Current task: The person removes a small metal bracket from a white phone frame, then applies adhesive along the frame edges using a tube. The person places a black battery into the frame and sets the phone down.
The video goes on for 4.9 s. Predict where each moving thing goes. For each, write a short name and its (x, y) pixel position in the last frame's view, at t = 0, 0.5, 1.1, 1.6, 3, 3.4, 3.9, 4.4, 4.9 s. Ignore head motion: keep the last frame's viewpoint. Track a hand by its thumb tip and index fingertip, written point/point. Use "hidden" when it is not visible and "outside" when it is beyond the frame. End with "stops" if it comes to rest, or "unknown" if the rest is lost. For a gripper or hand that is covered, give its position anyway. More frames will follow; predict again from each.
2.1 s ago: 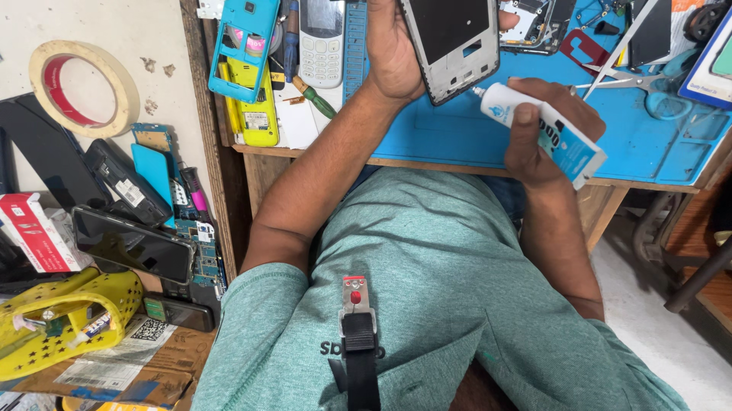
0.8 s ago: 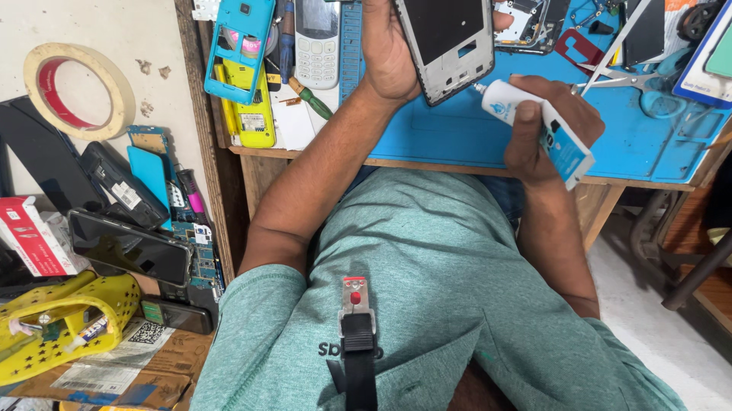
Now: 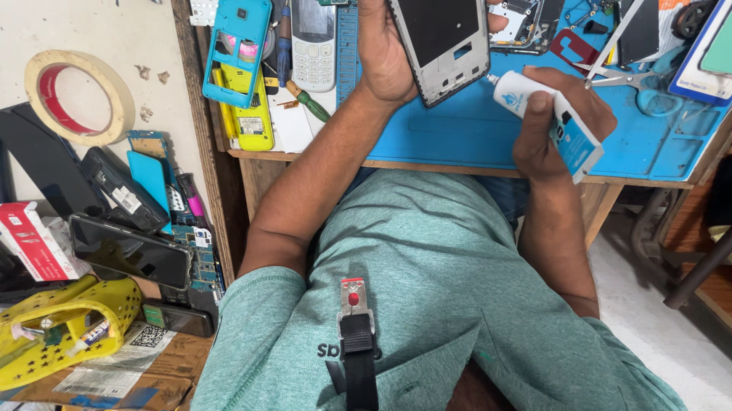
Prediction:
white phone frame with black center: (441, 42) (442, 43) (441, 42) (442, 42) (446, 37) (470, 36) (484, 56) stops
T-7000 adhesive tube: (551, 121) (553, 119) (544, 128) (541, 126) (608, 115) (679, 49) (623, 42) (616, 48) (615, 51)
left hand: outside outside outside outside outside outside outside outside/(534, 5) outside/(534, 13)
right hand: (538, 87)/(529, 73) (542, 86)/(533, 69) (528, 99)/(514, 83) (522, 95)/(511, 81) (598, 94)/(579, 67) (654, 30)/outside (604, 9)/outside (589, 11)/outside (588, 12)/outside

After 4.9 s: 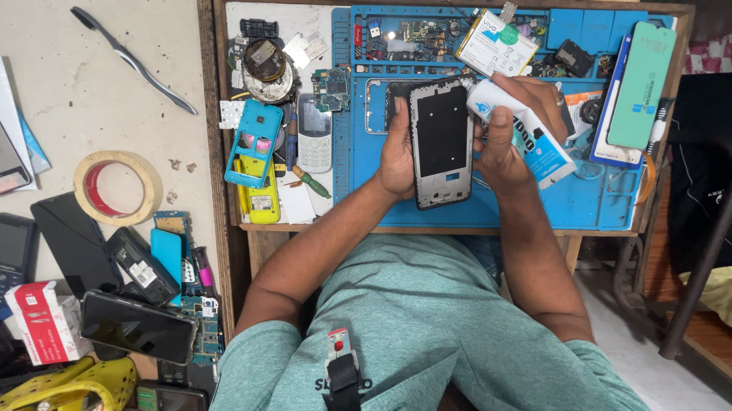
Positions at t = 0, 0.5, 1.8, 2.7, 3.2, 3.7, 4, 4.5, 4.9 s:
left hand: (395, 101)/(470, 108) (393, 101)/(470, 109) (393, 101)/(471, 107) (405, 104)/(475, 105) (406, 107)/(474, 95) (414, 114)/(475, 114) (415, 116)/(476, 120) (420, 120)/(469, 97) (425, 127)/(466, 97)
right hand: (495, 109)/(496, 80) (497, 111)/(500, 82) (497, 107)/(504, 81) (510, 105)/(515, 86) (517, 100)/(517, 80) (507, 99)/(509, 77) (504, 100)/(506, 78) stops

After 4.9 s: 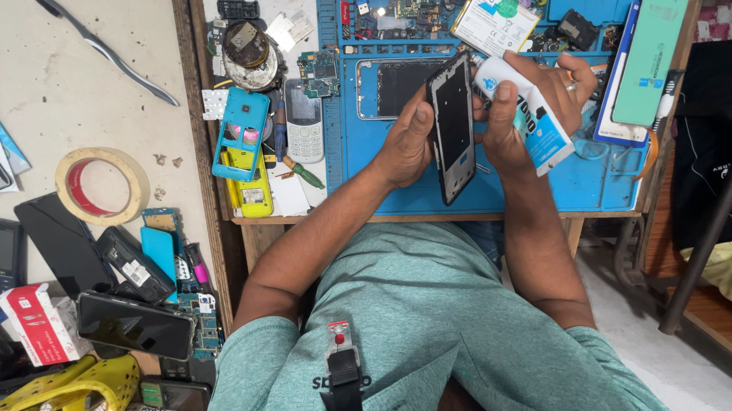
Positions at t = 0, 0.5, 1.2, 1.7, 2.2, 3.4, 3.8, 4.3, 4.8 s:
white phone frame with black center: (452, 127) (455, 125) (454, 125) (454, 125) (455, 121) (450, 113) (446, 112) (442, 108) (440, 109)
T-7000 adhesive tube: (527, 112) (531, 115) (528, 116) (524, 118) (515, 124) (502, 139) (497, 144) (497, 152) (495, 160)
left hand: (421, 111)/(465, 77) (423, 117)/(466, 72) (424, 116)/(466, 75) (426, 116)/(464, 72) (427, 114)/(463, 69) (423, 111)/(460, 64) (416, 109)/(455, 63) (412, 107)/(448, 61) (409, 100)/(441, 60)
right hand: (503, 80)/(505, 57) (508, 85)/(508, 60) (504, 86)/(507, 62) (506, 91)/(503, 68) (504, 98)/(502, 77) (493, 115)/(497, 93) (494, 123)/(493, 101) (492, 130)/(493, 111) (492, 135)/(492, 119)

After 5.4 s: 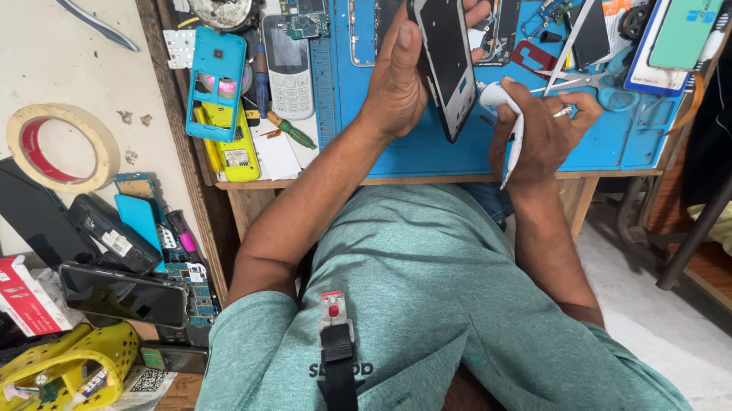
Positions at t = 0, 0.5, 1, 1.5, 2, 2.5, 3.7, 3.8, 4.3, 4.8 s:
white phone frame with black center: (446, 59) (443, 60) (406, 56) (406, 54) (407, 54) (408, 52) (412, 34) (415, 37) (397, 52) (354, 118)
T-7000 adhesive tube: (510, 128) (510, 132) (579, 134) (559, 137) (553, 134) (635, 93) (652, 65) (645, 61) (576, 15) (395, 57)
left hand: (402, 35)/outside (398, 36)/outside (325, 8)/(422, 7) (317, 9)/outside (320, 11)/outside outside outside outside (312, 5)/outside (274, 74)/(388, 64)
right hand: (504, 99)/(509, 79) (507, 105)/(507, 88) (567, 116)/(550, 85) (528, 108)/(521, 84) (518, 108)/(511, 86) (636, 85)/(584, 82) (616, 79)/(583, 61) (618, 79)/(578, 67) (552, 75)/(547, 53) (425, 73)/(415, 91)

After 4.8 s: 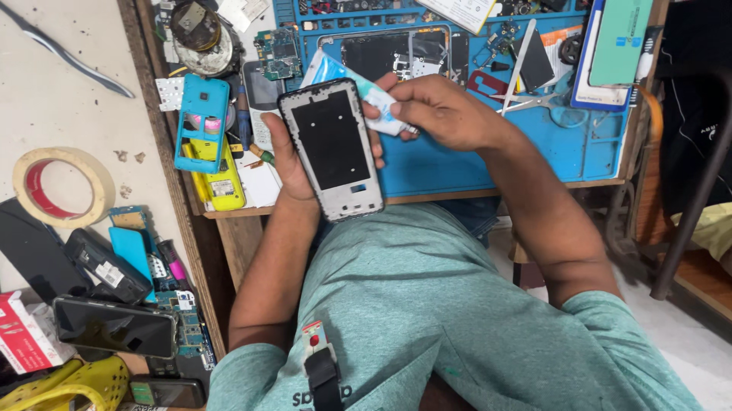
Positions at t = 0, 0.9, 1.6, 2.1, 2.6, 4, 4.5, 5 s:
white phone frame with black center: (332, 150) (238, 138) (308, 122) (315, 124) (319, 124) (329, 132) (337, 132) (343, 139)
T-7000 adhesive tube: (364, 96) (266, 87) (351, 81) (359, 84) (362, 84) (375, 89) (381, 90) (385, 98)
small black tube cap: (500, 67) (504, 74) (447, 96) (428, 96) (427, 97) (436, 98) (421, 99) hidden
left hand: (258, 118)/(358, 102) (141, 137)/(238, 89) (228, 93)/(317, 55) (237, 91)/(336, 74) (238, 97)/(336, 66) (248, 105)/(350, 74) (256, 111)/(361, 78) (258, 111)/(365, 78)
right hand: (392, 107)/(386, 122) (517, 93)/(515, 74) (442, 105)/(456, 86) (423, 102)/(438, 85) (418, 102)/(435, 91) (437, 99)/(445, 87) (421, 92)/(422, 99) (421, 106)/(425, 103)

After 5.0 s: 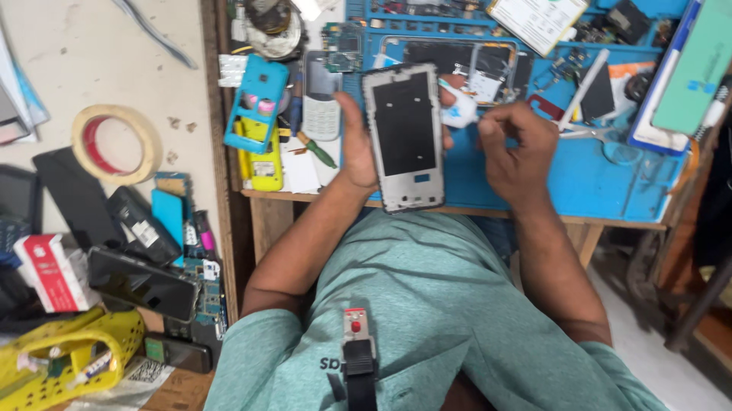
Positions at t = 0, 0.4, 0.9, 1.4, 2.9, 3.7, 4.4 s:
white phone frame with black center: (404, 137) (411, 140) (412, 143) (408, 133) (405, 124) (419, 119) (410, 126)
T-7000 adhesive tube: (454, 105) (456, 107) (459, 112) (457, 112) (452, 104) (460, 112) (562, 36)
left hand: (329, 96)/(437, 83) (335, 102)/(447, 89) (338, 104)/(449, 87) (333, 83)/(446, 82) (346, 76)/(439, 70) (362, 69)/(442, 64) (355, 83)/(440, 71)
right hand: (481, 119)/(486, 117) (482, 120)/(491, 114) (489, 120)/(488, 129) (485, 127)/(495, 123) (475, 133)/(497, 112) (468, 125)/(496, 108) (568, 86)/(598, 65)

